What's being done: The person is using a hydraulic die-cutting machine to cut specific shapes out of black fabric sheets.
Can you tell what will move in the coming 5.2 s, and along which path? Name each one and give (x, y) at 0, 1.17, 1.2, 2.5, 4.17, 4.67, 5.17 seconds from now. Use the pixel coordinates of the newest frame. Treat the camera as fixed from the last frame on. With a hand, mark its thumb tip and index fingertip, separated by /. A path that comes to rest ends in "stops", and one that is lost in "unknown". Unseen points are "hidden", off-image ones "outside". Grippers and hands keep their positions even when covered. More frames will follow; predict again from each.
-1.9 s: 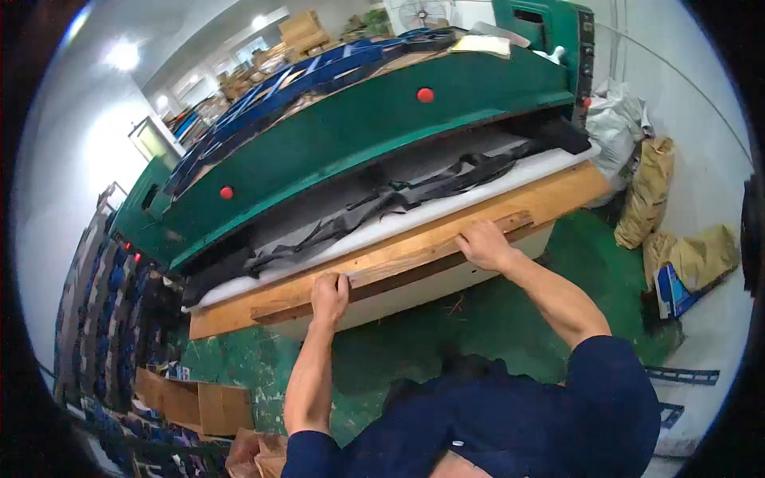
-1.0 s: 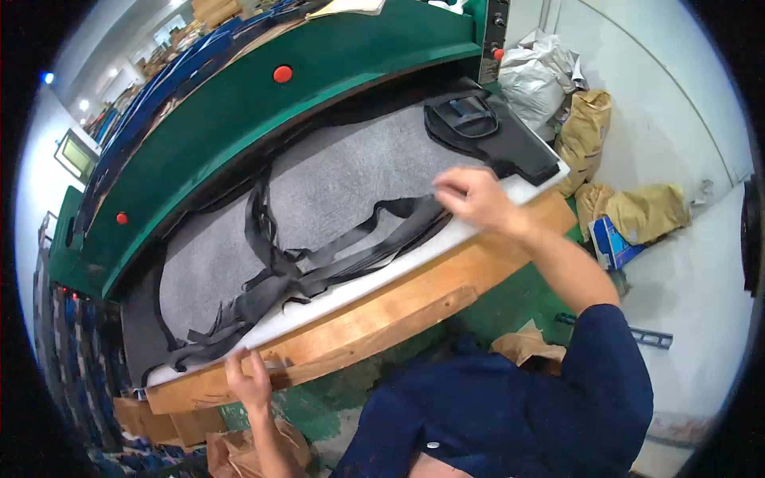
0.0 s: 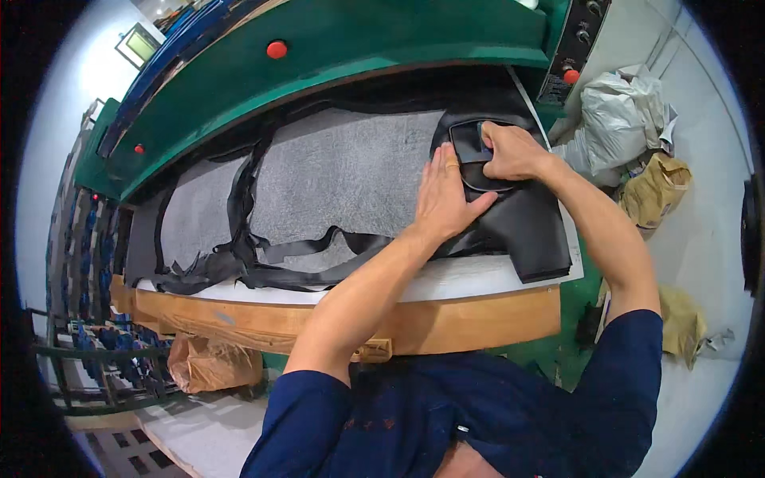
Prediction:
black fabric sheets with cutouts: (263, 251) (267, 245) (264, 246) (123, 267) stops
small rounded steel cutting die: (488, 155) (507, 147) (510, 151) outside hidden hidden hidden
left hand: (489, 196)/(445, 145) (472, 160)/(449, 135) (464, 156)/(445, 134) (188, 225)/(165, 201) (156, 258)/(154, 257) (152, 257)/(151, 257) (108, 264)/(89, 262)
right hand: (493, 164)/(496, 145) (529, 151)/(526, 119) (527, 156)/(523, 124) (283, 2)/outside unknown

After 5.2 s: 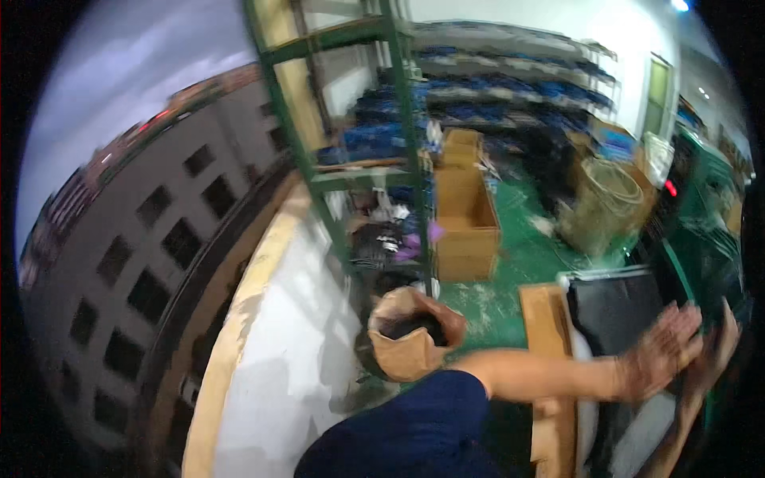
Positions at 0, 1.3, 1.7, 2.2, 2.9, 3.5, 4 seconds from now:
leaf-shaped cutting die with three blue crossbars: hidden (628, 331) (612, 340) (608, 344) stops
left hand: (670, 373)/(696, 338) (590, 285)/(595, 267) (581, 299)/(585, 283) (578, 296)/(599, 279) stops
right hand: (712, 330)/(723, 308) (621, 419)/(636, 413) (604, 419)/(618, 424) (625, 433)/(646, 420) (619, 426)/(620, 425) (621, 430)/(622, 429) (632, 428)/(627, 429)

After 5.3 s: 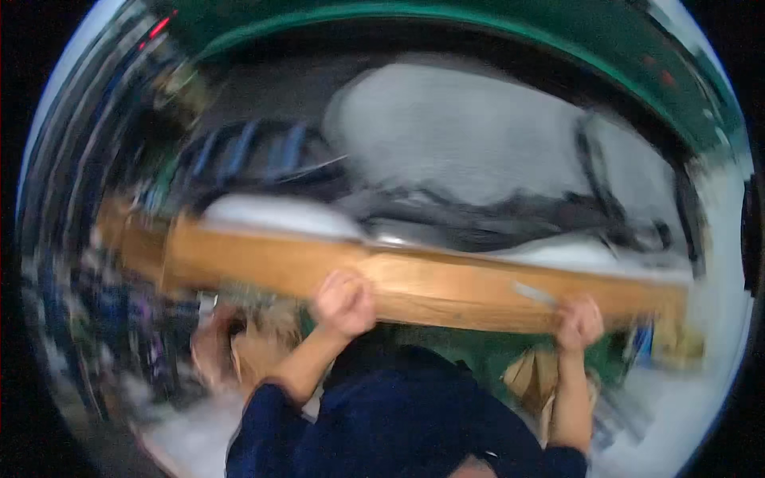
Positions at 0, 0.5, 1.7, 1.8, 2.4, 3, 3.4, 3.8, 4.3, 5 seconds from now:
sliding wooden press table with white cutting pad: (436, 277) (499, 176) (470, 176) (470, 176) (506, 194) stops
black fabric sheets with cutouts: (412, 209) (476, 113) (462, 116) (469, 122) (528, 149) stops
leaf-shaped cutting die with three blue crossbars: (251, 153) (282, 84) hidden hidden hidden hidden hidden hidden hidden hidden
left hand: (366, 286)/(367, 286) (399, 203)/(389, 219) (398, 178)/(394, 185) (398, 179)/(393, 186) (394, 30)/(384, 42) (377, 44)/(368, 54) (545, 206)/(536, 214) (645, 337)/(643, 337) (676, 332)/(674, 330) (707, 249)/(705, 249)
right hand: (565, 304)/(564, 304) (603, 203)/(601, 212) (573, 205)/(575, 214) (572, 205)/(575, 215) (667, 133)/(662, 139) (661, 190)/(657, 196) (614, 328)/(609, 330) (612, 374)/(606, 374) (643, 361)/(639, 364) (664, 298)/(662, 301)

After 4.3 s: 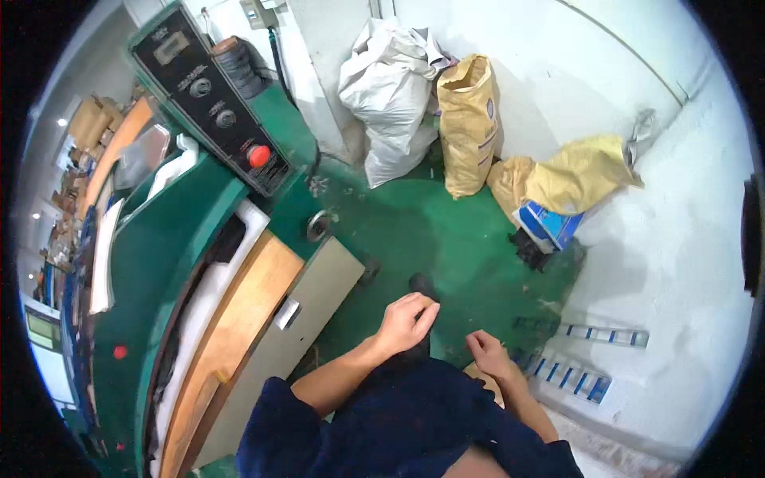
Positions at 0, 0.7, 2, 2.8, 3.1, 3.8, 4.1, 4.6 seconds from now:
left hand: (436, 307)/(431, 308) (411, 98)/(408, 101) (352, 172)/(355, 179) (428, 416)/(429, 412) (449, 473)/(448, 469) outside unknown
right hand: (470, 338)/(470, 343) (461, 190)/(464, 196) (361, 162)/(363, 161) (371, 328)/(370, 325) (360, 400)/(359, 397) outside outside outside

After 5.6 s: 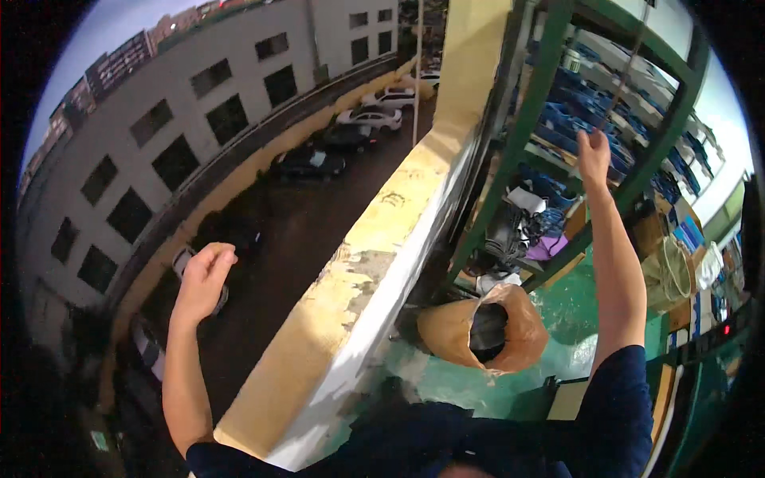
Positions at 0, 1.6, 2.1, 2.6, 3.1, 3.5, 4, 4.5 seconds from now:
long thin metal shutter rod: (622, 84) hidden outside (695, 145) hidden (665, 121) (608, 172) (615, 246)
left hand: (230, 255)/(233, 254) (264, 405)/(259, 392) (314, 439)/(309, 425) (357, 474)/(351, 465) (365, 468)/(361, 465) (410, 476)/(407, 471) (412, 427)/(408, 420) (453, 355)/(454, 354)

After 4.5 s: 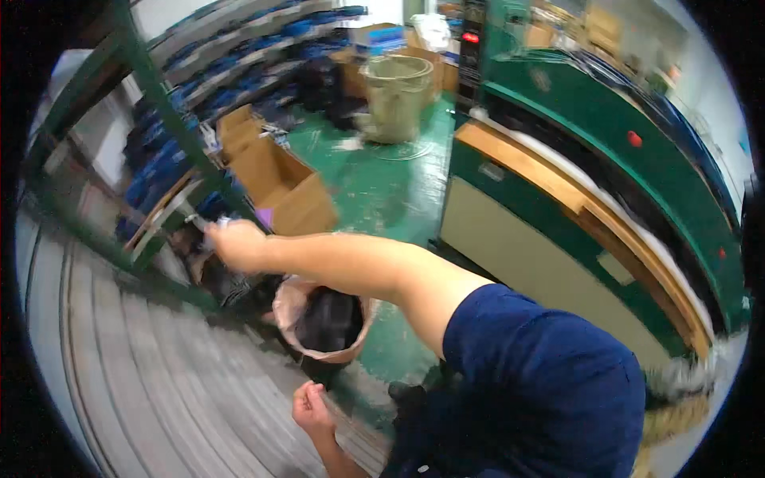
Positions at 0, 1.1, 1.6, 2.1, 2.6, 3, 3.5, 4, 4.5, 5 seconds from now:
sliding wooden press table with white cutting pad: (604, 227) (639, 253) (629, 252) (607, 278) (587, 277) stops
black fabric sheets with cutouts: (610, 191) (610, 191) (620, 212) (593, 242) (584, 190) stops
leaf-shaped cutting die with three blue crossbars: hidden hidden hidden (548, 150) (549, 142) (542, 149) (538, 154) (540, 137) (543, 158) (562, 110)
left hand: (311, 387)/(314, 384) (610, 233)/(606, 225) (614, 242)/(606, 237) (607, 292)/(604, 276) (537, 159)/(544, 142) (489, 152)/(495, 122) (491, 154)/(495, 125) (490, 153)/(490, 117) (487, 155)/(492, 116) (497, 130)/(506, 110)
right hand: (226, 248)/(222, 238) (653, 278)/(653, 278) (654, 287)/(654, 288) (655, 325)/(652, 334) (654, 243)/(655, 245) (514, 158)/(507, 149) (509, 162)/(506, 158) (521, 144)/(518, 136) (538, 169)/(552, 168) (559, 126)/(564, 119)

